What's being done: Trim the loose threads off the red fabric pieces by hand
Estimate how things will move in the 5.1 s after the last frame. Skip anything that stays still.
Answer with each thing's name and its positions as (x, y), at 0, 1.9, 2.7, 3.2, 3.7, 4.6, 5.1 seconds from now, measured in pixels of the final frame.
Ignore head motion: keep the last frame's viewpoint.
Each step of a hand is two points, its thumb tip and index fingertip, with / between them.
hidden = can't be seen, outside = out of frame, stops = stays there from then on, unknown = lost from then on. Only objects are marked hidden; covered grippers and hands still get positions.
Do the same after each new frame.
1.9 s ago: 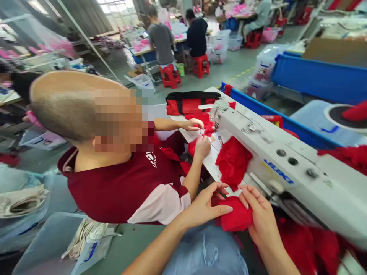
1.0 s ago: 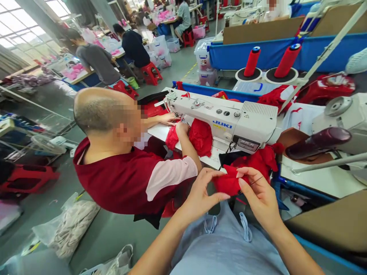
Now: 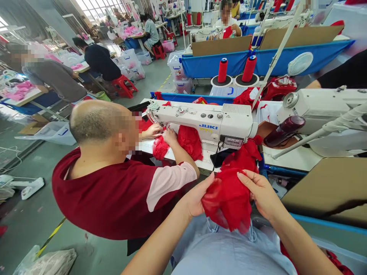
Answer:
red fabric piece: (228, 199) hidden hidden (227, 180) (216, 180) (218, 185) (226, 193)
left hand: (219, 178)/(222, 185) (234, 159)/(233, 153) unknown

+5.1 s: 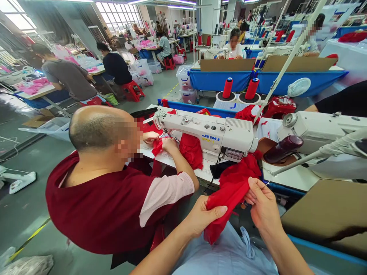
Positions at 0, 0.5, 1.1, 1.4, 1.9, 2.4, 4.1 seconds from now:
red fabric piece: (225, 205) (225, 206) (232, 207) (226, 204) (225, 185) (227, 185) (220, 188)
small thread snips: (265, 186) (257, 181) (249, 177) (246, 175) (243, 221) hidden hidden
left hand: (229, 208)/(226, 215) (228, 215)/(224, 220) (239, 234)/(221, 237) (229, 193)/(227, 197) (218, 171)/(217, 170) (211, 170)/(212, 170) (205, 172)/(206, 169)
right hand: (248, 177)/(251, 189) (245, 177)/(246, 186) (244, 173)/(244, 183) (238, 172)/(236, 176) (243, 190)/(237, 202) (234, 192)/(232, 192) (232, 200)/(227, 195)

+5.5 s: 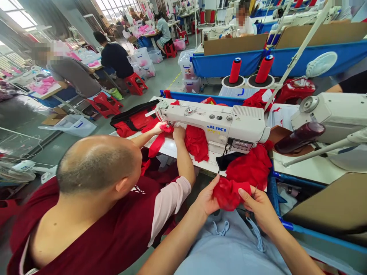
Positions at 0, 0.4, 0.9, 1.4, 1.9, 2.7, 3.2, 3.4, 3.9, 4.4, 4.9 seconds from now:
red fabric piece: (231, 193) (230, 191) (224, 194) (227, 190) (241, 204) (236, 197) (232, 197) (231, 195) (227, 192) (217, 194) (201, 193)
small thread snips: hidden hidden hidden hidden (254, 176) (259, 187) (254, 191) (252, 189) (245, 188) (239, 203) (226, 157)
left hand: (220, 173)/(226, 179) (220, 175)/(225, 180) (210, 161)/(211, 168) (230, 177)/(231, 178) (219, 179)/(221, 177) (220, 178)/(222, 177) (222, 178)/(227, 180) (223, 176)/(227, 179) (224, 174)/(223, 174) (203, 168)/(203, 170) (190, 179)/(194, 178)
right hand: (239, 189)/(236, 194) (240, 189)/(240, 199) (232, 212)/(230, 221) (238, 201)/(229, 183) (239, 177)/(237, 180) (239, 188)/(235, 183) (235, 190)/(229, 184) (232, 189)/(229, 180) (227, 186)/(221, 185) (222, 200)/(222, 203) (228, 148)/(227, 148)

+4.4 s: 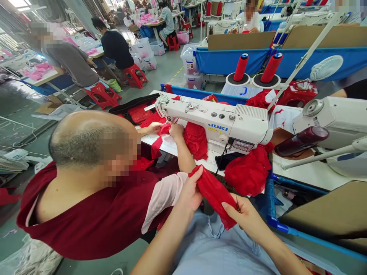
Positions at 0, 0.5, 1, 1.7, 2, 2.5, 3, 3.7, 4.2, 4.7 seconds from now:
red fabric piece: (216, 196) (199, 194) (209, 192) (205, 193) (210, 188) (215, 194) (215, 200) (236, 200) (236, 197) (225, 200)
small thread snips: (237, 206) (225, 157) (223, 165) (220, 157) (223, 164) stops
left hand: (202, 168)/(202, 170) (189, 179)/(193, 178) (206, 180)/(209, 177) (202, 181)/(205, 178) (201, 173)/(210, 174) (207, 176)/(211, 175) (210, 174)/(211, 176) (221, 174)/(221, 174) (221, 167)/(222, 169) unknown
right hand: (221, 203)/(220, 205) (228, 149)/(227, 148) (226, 161)/(227, 157) (216, 160)/(217, 157) (229, 180)/(213, 192) (235, 194)/(232, 186) (227, 210)/(226, 196) (269, 205)/(251, 198) (250, 215)/(238, 207) (229, 218)/(225, 220)

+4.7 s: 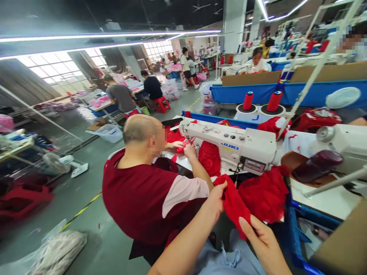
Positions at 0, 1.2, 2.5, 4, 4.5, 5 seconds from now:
red fabric piece: (234, 203) (245, 199) (238, 198) (235, 203) (242, 204) (240, 207)
right hand: (238, 217)/(235, 223) (253, 200)/(250, 209) (254, 204)/(253, 209) (245, 219)/(247, 236) (260, 220)/(258, 224) (247, 206)/(252, 217)

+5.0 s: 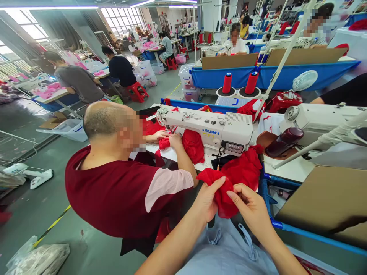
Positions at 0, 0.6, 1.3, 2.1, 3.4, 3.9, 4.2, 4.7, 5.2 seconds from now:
red fabric piece: (221, 192) (218, 188) (219, 189) (221, 195) (221, 192) (220, 193) (218, 196) (224, 201) (221, 209)
left hand: (227, 178)/(221, 181) (217, 169)/(216, 173) (221, 171)/(219, 174) unknown
right hand: (228, 190)/(232, 199) (226, 191)/(231, 204) (226, 193)/(230, 204) (223, 199)/(232, 215) (227, 196)/(232, 207) (228, 195)/(234, 210) (223, 202)/(232, 219) (234, 201)/(242, 218) (227, 215)/(239, 234)

